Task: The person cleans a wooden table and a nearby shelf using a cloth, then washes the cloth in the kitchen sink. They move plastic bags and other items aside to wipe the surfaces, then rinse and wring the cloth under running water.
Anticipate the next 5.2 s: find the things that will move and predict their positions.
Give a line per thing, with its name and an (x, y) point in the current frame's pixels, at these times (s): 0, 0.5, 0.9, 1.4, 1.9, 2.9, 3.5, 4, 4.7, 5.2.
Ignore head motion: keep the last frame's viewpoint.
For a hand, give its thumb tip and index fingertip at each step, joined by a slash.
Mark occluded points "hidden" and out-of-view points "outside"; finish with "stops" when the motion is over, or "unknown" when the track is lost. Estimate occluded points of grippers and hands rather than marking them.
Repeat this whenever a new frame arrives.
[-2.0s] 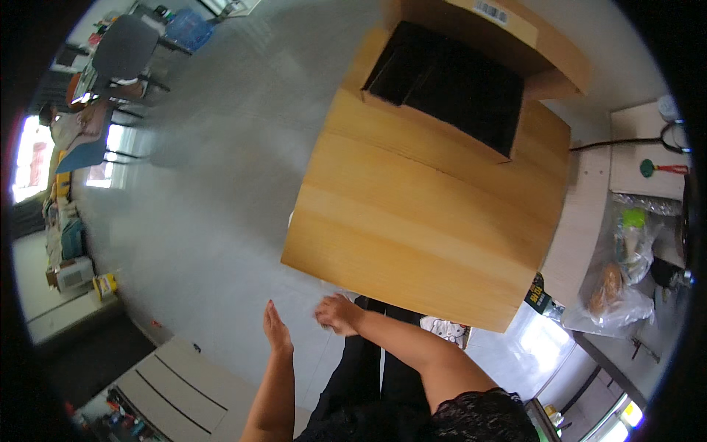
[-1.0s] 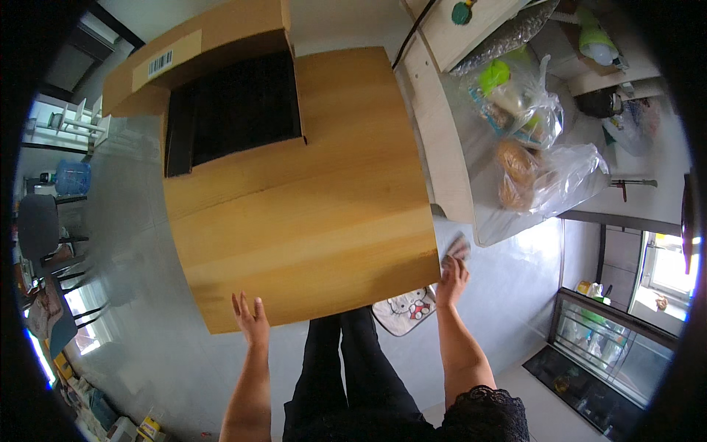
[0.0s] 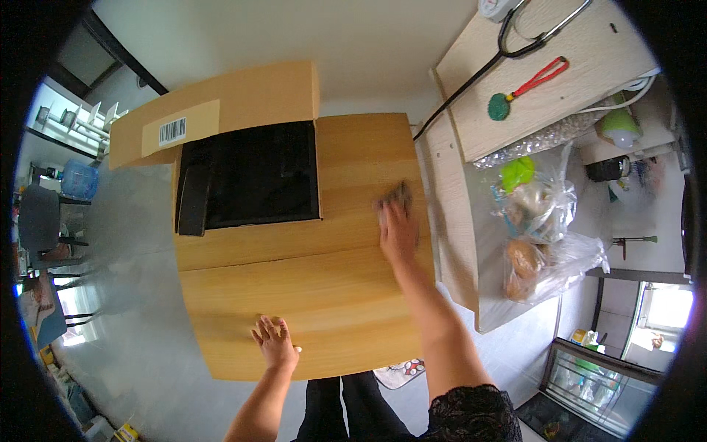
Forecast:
pinkish-gray cleaning cloth: (395, 200) (393, 320) (418, 322) (460, 176) (444, 158) (439, 156) (448, 145) (411, 103) (430, 86) hidden
black and silver stethoscope: (503, 52) (503, 52) (503, 52) (503, 52) (496, 57) (488, 48) (507, 48) stops
right hand: (385, 226)/(387, 204) (397, 350)/(390, 340) (419, 353)/(416, 334) (453, 202)/(457, 180) (434, 165)/(443, 144) (434, 184)/(443, 156) (441, 175)/(445, 158) (442, 160)/(445, 126) (446, 214)/(451, 187) (443, 214)/(444, 192)

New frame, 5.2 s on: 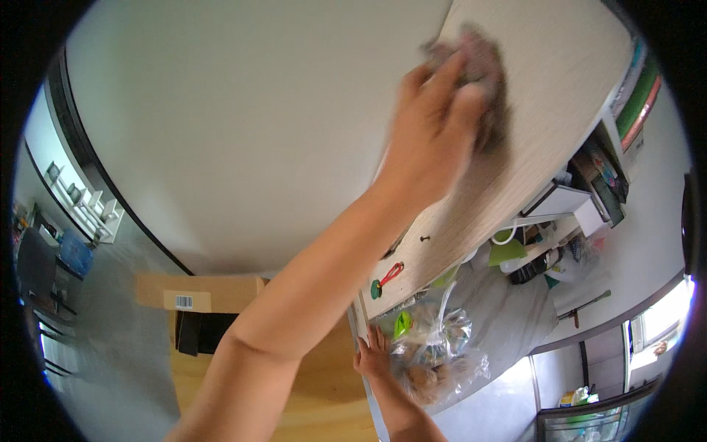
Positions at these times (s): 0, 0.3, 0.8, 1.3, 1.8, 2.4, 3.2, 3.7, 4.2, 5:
pinkish-gray cleaning cloth: (475, 77) (443, 167) (456, 16) (474, 7) (583, 66) (514, 129) (479, 192) (488, 164) (400, 250) (415, 298)
left hand: (478, 113)/(465, 81) (454, 201)/(452, 193) (478, 29)/(467, 30) (484, 3)/(473, 1) (583, 106)/(570, 92) (512, 171)/(505, 161) (463, 231)/(465, 217) (465, 205)/(472, 179) (393, 268)/(406, 256) (401, 313)/(413, 289)
right hand: (367, 352)/(367, 337) (366, 355)/(363, 341) (414, 417)/(416, 406) (428, 438)/(427, 431) (429, 430)/(430, 423) (564, 231)/(596, 178) (532, 153)/(533, 107) (533, 159)/(528, 114) (542, 159)/(525, 119) (548, 153)/(519, 121)

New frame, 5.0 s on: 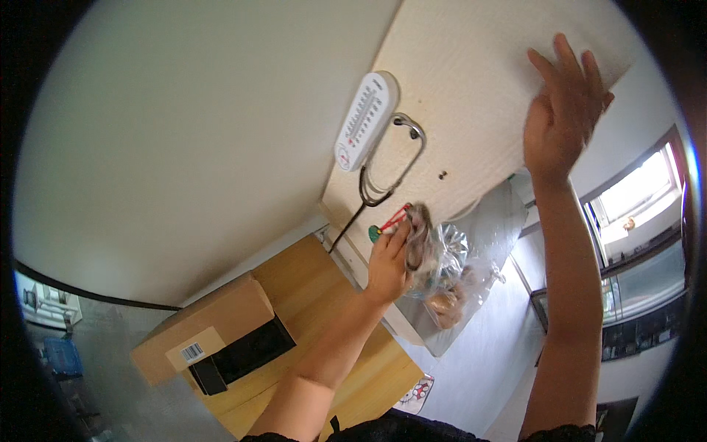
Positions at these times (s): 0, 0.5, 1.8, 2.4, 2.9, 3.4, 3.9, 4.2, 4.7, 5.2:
pinkish-gray cleaning cloth: (416, 235) (346, 208) (392, 310) (375, 297) (401, 328) (462, 389) (410, 401) (400, 358) (373, 347) (330, 371)
left hand: (407, 254)/(412, 227) (342, 215)/(346, 209) (406, 320)/(402, 311) (377, 299)/(382, 301) (394, 318)/(397, 319) (463, 381)/(465, 377) (388, 425)/(387, 424) (351, 432)/(351, 432) (354, 426)/(352, 424) (341, 432)/(343, 431)
right hand: (550, 84)/(529, 55) (553, 86)/(532, 59) (537, 122)/(523, 90) (459, 408)/(457, 402) (451, 409)/(451, 400) (466, 433)/(475, 421) (421, 400)/(420, 390) (383, 378)/(384, 363) (369, 361)/(363, 352) (335, 374)/(327, 365)

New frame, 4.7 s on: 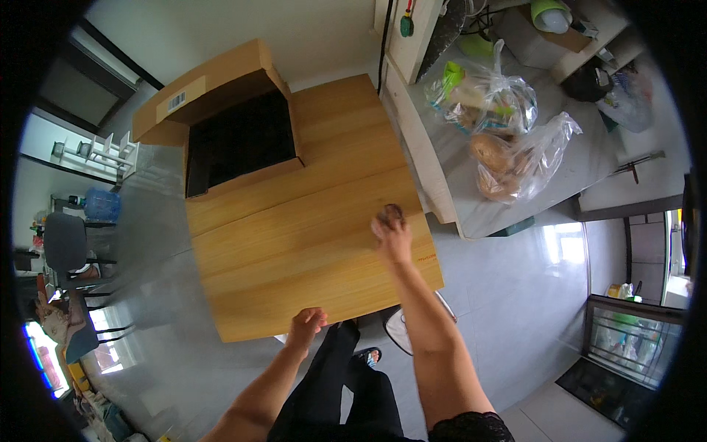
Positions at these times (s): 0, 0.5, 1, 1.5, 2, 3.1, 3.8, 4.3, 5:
pinkish-gray cleaning cloth: (390, 217) (324, 220) (336, 317) (399, 334) (487, 363) (560, 430) (643, 334) (662, 286) (670, 236)
clear plastic bag of potatoes: (516, 164) (516, 164) (516, 164) (516, 164) (519, 162) (613, 414) (672, 314) (683, 268) (684, 221)
left hand: (321, 311)/(322, 311) (299, 308)/(304, 311) (277, 319)/(282, 320) (338, 301)/(339, 304) (546, 156)/(514, 117) (640, 388)/(633, 392) unknown
right hand: (379, 234)/(375, 217) (329, 227)/(323, 210) (341, 330)/(327, 320) (403, 342)/(405, 326) (495, 375)/(499, 356) (573, 418)/(563, 423) (648, 333)/(650, 318) (665, 284)/(665, 277) (672, 237)/(670, 228)

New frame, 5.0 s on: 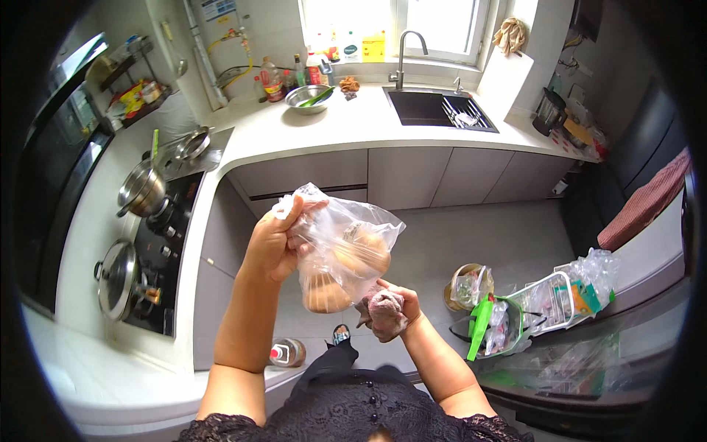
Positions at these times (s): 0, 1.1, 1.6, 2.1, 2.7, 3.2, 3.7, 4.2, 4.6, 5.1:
pinkish-gray cleaning cloth: (382, 314) (355, 126) (364, 110) (376, 112) (382, 115) (386, 126) (379, 115) stops
clear plastic bag of potatoes: (340, 254) (333, 83) (332, 82) (342, 79) (341, 99) (342, 97) (346, 89) (374, 83) (467, 101) (582, 205)
left hand: (293, 196)/(317, 206) (311, 71)/(317, 78) (310, 79)/(316, 85) (325, 76)/(330, 82) (338, 114)/(333, 109) (339, 116)/(332, 97) (335, 87)/(337, 93) (360, 66)/(362, 70) (461, 77)/(461, 83) (591, 182)/(589, 184)
right hand: (393, 288)/(367, 278) (355, 126)/(360, 126) (364, 119)/(359, 110) (379, 122)/(369, 113) (372, 127)/(367, 116) (385, 135)/(375, 132) (355, 107)/(362, 98) (395, 100)/(375, 99) (482, 135)/(461, 125) (575, 253)/(570, 238)

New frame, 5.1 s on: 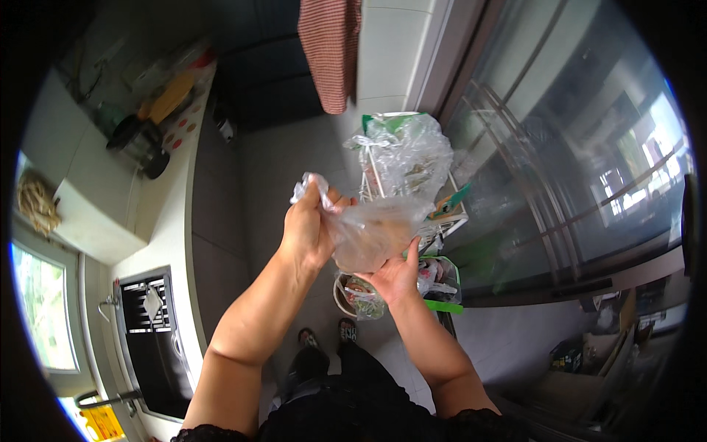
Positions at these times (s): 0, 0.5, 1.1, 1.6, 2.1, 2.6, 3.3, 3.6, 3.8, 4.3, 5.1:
pinkish-gray cleaning cloth: (199, 441) (199, 441) (199, 441) (199, 441) (199, 441) (199, 441) (152, 417) (132, 366) (138, 370) (170, 372) (167, 371)
clear plastic bag of potatoes: (370, 232) (414, 133) (399, 121) (391, 122) (363, 143) hidden hidden hidden hidden hidden hidden
left hand: (314, 177)/(323, 192) (391, 82)/(402, 90) (395, 87)/(402, 93) (376, 122)/(368, 127) (257, 291)/(258, 292) (207, 420)/(207, 419) (160, 427)/(159, 428) (153, 427)/(149, 428) (142, 411)/(132, 408) (150, 415)/(138, 413) (166, 379)/(167, 378)
right hand: (421, 237)/(380, 225) (442, 147)/(420, 154) (425, 141)/(418, 149) (415, 138)/(424, 145) (273, 229)/(282, 224) (193, 389)/(188, 381) (156, 413)/(152, 416) (131, 364)/(129, 364) (141, 371)/(139, 371) (163, 366)/(165, 365) (164, 363)/(164, 361)

